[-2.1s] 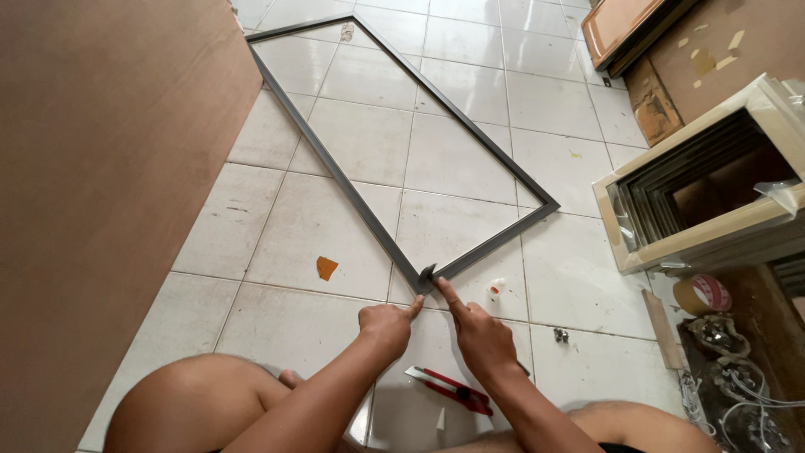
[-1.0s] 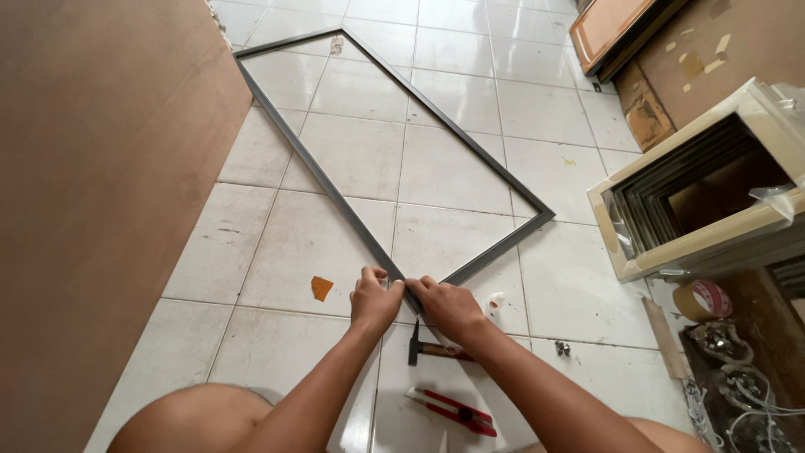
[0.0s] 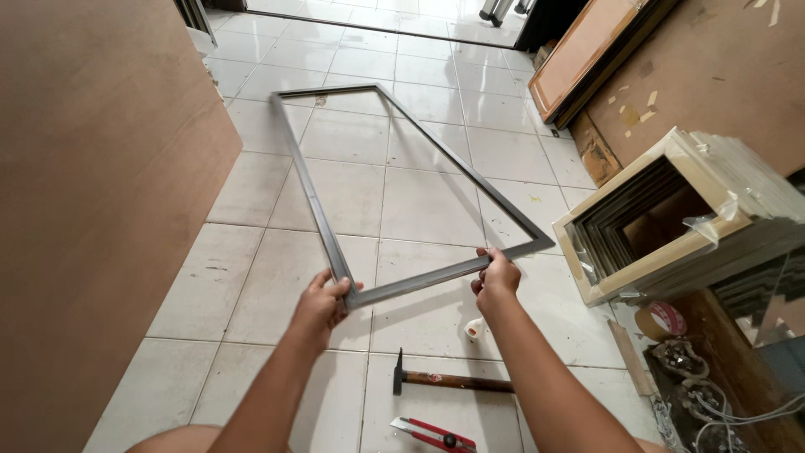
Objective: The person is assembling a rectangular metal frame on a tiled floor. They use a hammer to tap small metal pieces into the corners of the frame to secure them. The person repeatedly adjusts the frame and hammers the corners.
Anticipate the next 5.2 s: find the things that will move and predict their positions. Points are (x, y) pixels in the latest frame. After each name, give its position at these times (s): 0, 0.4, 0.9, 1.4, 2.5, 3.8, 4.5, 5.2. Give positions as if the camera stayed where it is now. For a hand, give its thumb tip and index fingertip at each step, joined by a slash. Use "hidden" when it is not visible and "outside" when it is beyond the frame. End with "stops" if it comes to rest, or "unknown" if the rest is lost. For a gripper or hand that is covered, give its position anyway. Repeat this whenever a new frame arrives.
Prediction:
gray rectangular metal frame: (396, 186) (404, 175) (372, 202) (411, 198) (416, 203) stops
left hand: (348, 280)/(337, 268) (339, 287)/(353, 287) (362, 299)/(349, 299) (370, 295)/(366, 280) (383, 323)/(377, 311) (536, 424)/(537, 397) stops
right hand: (492, 250)/(478, 252) (457, 256)/(446, 266) (449, 310)/(433, 317) (422, 322)/(415, 317) (424, 340)/(407, 338) (555, 373)/(551, 374) (566, 365)/(558, 367) (565, 361)/(568, 367)

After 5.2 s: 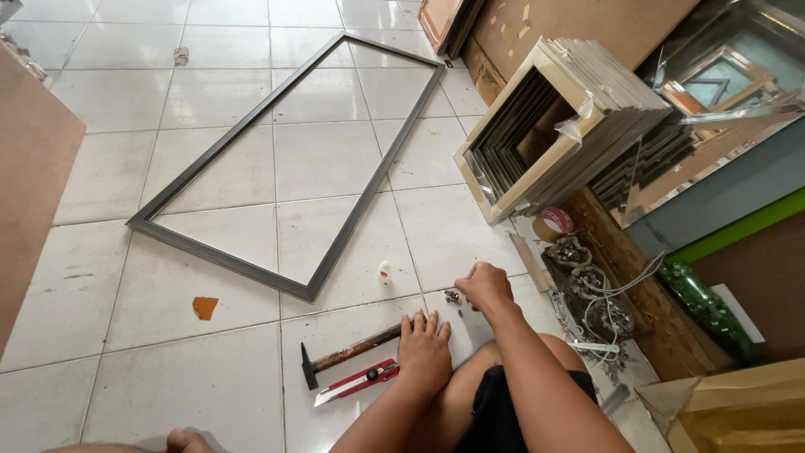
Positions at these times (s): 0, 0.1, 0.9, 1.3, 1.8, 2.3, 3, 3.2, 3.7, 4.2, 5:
hammer with wooden handle: (356, 349) (356, 349) (356, 349) (356, 349) (356, 349) (356, 349) (356, 349) (356, 349) (352, 354) (351, 292) (345, 310)
small metal nail: hidden (458, 302) (309, 313) (309, 294) (310, 273) (306, 284) (305, 291) (306, 292) (304, 297) (304, 297) hidden
left hand: (447, 347)/(447, 320) (448, 346)/(449, 321) (300, 299)/(300, 296) (282, 282)/(313, 287) (299, 314)/(300, 297) (297, 340)/(301, 311) (296, 339)/(308, 302) (298, 338)/(307, 302) (296, 337)/(295, 307) (289, 341)/(292, 306) (291, 347)/(308, 300)
right hand: (465, 284)/(469, 288) (466, 304)/(463, 304) (313, 313)/(313, 305) (285, 295)/(281, 291) (307, 265)/(310, 261) (313, 282)/(300, 277) (309, 289)/(299, 259) (309, 289)/(301, 257) (345, 362)/(342, 352) (343, 296)/(343, 287) (334, 307)/(312, 281)

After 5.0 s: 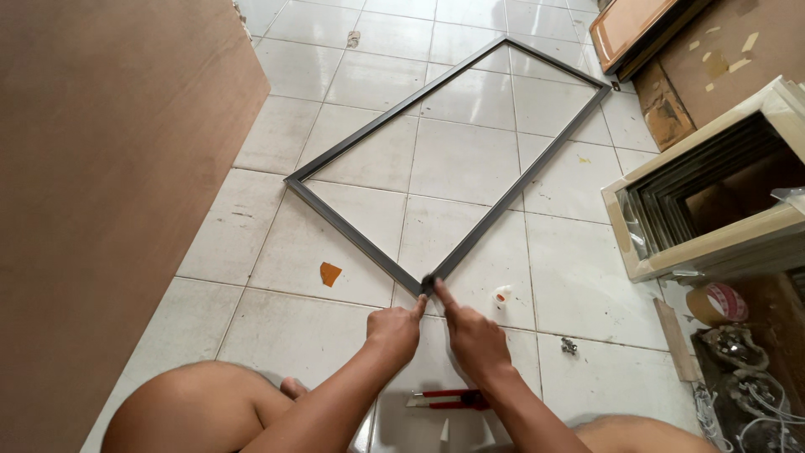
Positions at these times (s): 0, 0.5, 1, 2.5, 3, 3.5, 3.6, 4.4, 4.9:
hammer with wooden handle: (462, 320) (467, 303) (461, 321) (451, 347) (445, 335) stops
left hand: (399, 336)/(423, 296) (402, 332)/(423, 301) (405, 335)/(423, 301) (416, 279)/(430, 281) (422, 265)/(435, 275) (403, 255)/(433, 275) (401, 253)/(433, 273) (403, 294)/(412, 276) (401, 293)/(416, 282)
right hand: (454, 315)/(438, 281) (453, 301)/(452, 264) (448, 316)/(435, 283) (420, 346)/(435, 342) (424, 285)/(430, 280) (433, 279)/(432, 271) (428, 284)/(427, 273) (438, 282)/(433, 272) (432, 287)/(426, 279)

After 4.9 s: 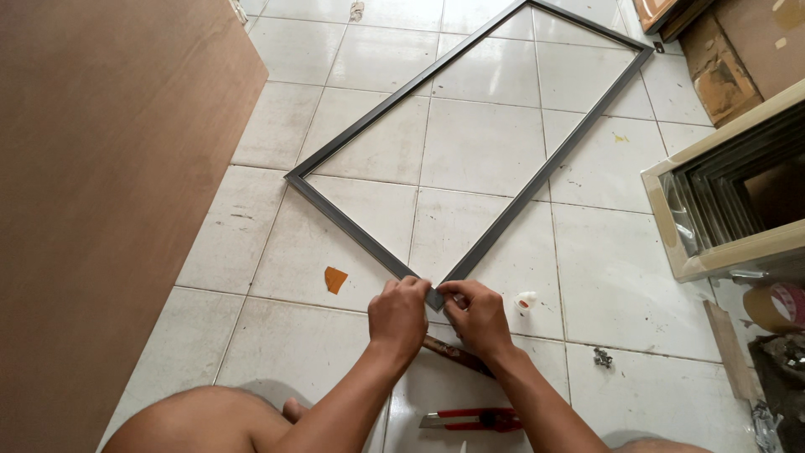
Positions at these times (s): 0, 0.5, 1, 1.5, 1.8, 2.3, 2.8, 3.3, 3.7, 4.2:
hammer with wooden handle: (465, 359) (465, 359) (465, 359) (468, 361) (489, 319) (483, 344) (481, 333) (480, 347) (476, 348) (479, 333)
left hand: (412, 304)/(429, 290) (395, 263)/(402, 262) (397, 286)/(389, 252) (407, 270)/(413, 309) (409, 314)/(411, 307) (414, 343)/(438, 307) (411, 361)/(438, 306) (399, 334)/(424, 289) (400, 340)/(423, 290) (399, 345)/(422, 289)
right hand: (447, 296)/(440, 287) (446, 299)/(441, 270) (443, 299)/(446, 267) (441, 359)/(453, 349) (482, 313)/(481, 312) (466, 328)/(472, 306) (463, 322)/(462, 285) (459, 323)/(451, 294) (458, 327)/(447, 299) (462, 317)/(464, 282)

